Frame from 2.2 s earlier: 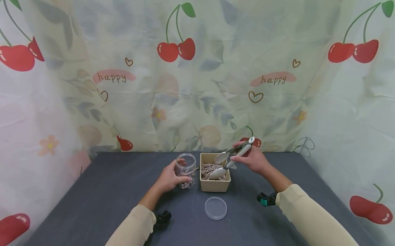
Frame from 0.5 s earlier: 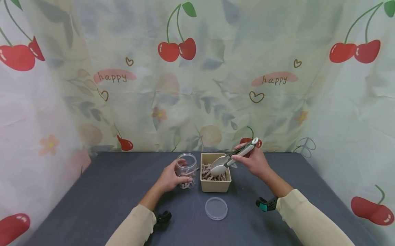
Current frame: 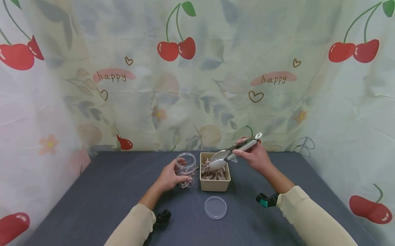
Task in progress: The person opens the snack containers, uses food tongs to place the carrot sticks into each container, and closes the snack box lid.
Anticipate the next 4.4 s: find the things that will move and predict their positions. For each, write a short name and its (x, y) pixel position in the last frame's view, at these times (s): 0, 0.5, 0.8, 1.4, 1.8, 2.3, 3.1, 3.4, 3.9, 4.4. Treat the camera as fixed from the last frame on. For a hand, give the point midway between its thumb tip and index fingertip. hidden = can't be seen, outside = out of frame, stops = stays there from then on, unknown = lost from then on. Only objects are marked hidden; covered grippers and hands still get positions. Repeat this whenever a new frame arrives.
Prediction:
metal food tongs: (235, 151) (233, 154) (234, 150) (237, 143) (235, 150) (233, 152) (235, 137) (233, 135) stops
right hand: (233, 147) (232, 149) (233, 146) (235, 140) (234, 145) (231, 148) (234, 134) (232, 131) (233, 131) (231, 129)

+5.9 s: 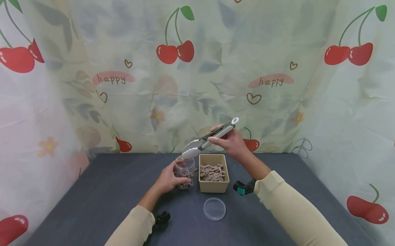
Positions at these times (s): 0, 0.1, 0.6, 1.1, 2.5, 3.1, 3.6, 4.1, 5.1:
metal food tongs: (210, 138) (210, 138) (208, 141) (208, 142) (229, 150) (225, 156) (225, 158) (225, 159) (226, 154)
right hand: (209, 135) (209, 136) (208, 137) (210, 137) (230, 146) (223, 152) (225, 153) (223, 155) (225, 150)

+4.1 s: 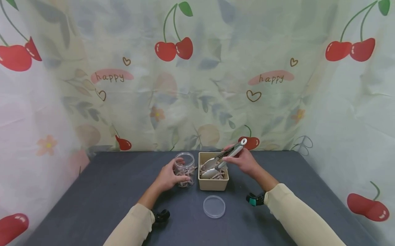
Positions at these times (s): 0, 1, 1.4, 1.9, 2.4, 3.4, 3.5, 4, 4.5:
metal food tongs: (224, 157) (225, 153) (228, 148) (231, 139) (227, 129) (209, 129) (208, 130) (208, 136) (205, 142)
bunch of pinkish-brown snack sticks: hidden hidden (207, 163) (210, 154) (204, 145) (186, 144) (185, 146) (184, 153) (183, 161)
right hand: (223, 153) (225, 149) (228, 144) (230, 135) (226, 126) (209, 125) (208, 127) (209, 132) (205, 138)

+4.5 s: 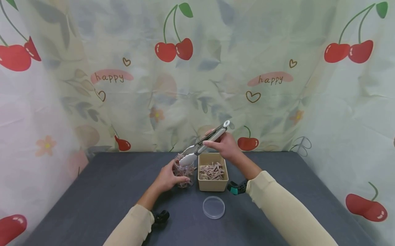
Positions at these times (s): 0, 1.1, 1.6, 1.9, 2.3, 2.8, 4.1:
metal food tongs: (205, 143) (222, 137) (231, 144) (234, 148) (233, 154) (229, 157) (228, 153)
right hand: (205, 139) (222, 132) (232, 138) (233, 143) (231, 149) (228, 151) (226, 148)

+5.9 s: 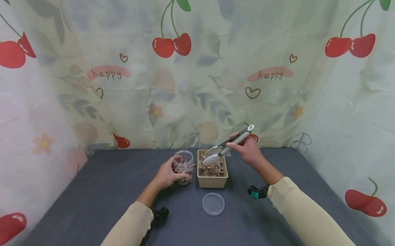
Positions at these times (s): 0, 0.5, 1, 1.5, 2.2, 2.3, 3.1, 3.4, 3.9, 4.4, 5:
metal food tongs: (228, 145) (232, 139) (228, 128) (220, 121) (208, 124) (206, 125) (205, 136) (204, 138) (202, 140) (208, 136) (223, 134)
bunch of pinkish-brown snack sticks: (206, 161) (209, 154) (203, 142) (193, 137) (182, 139) (181, 141) (182, 152) (182, 155) (182, 164) hidden hidden
right hand: (228, 140) (231, 134) (228, 123) (220, 117) (208, 119) (207, 120) (205, 131) (204, 133) (203, 135) (209, 130) (223, 129)

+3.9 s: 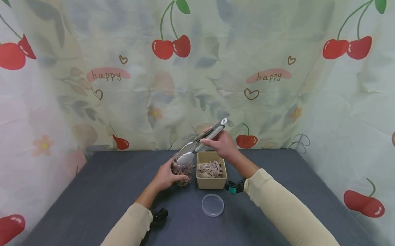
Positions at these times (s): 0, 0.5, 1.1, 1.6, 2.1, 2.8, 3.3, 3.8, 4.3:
metal food tongs: (201, 141) (207, 137) (222, 135) (229, 140) (230, 145) (227, 152) stops
right hand: (202, 136) (208, 131) (222, 130) (229, 136) (229, 140) (226, 146) stops

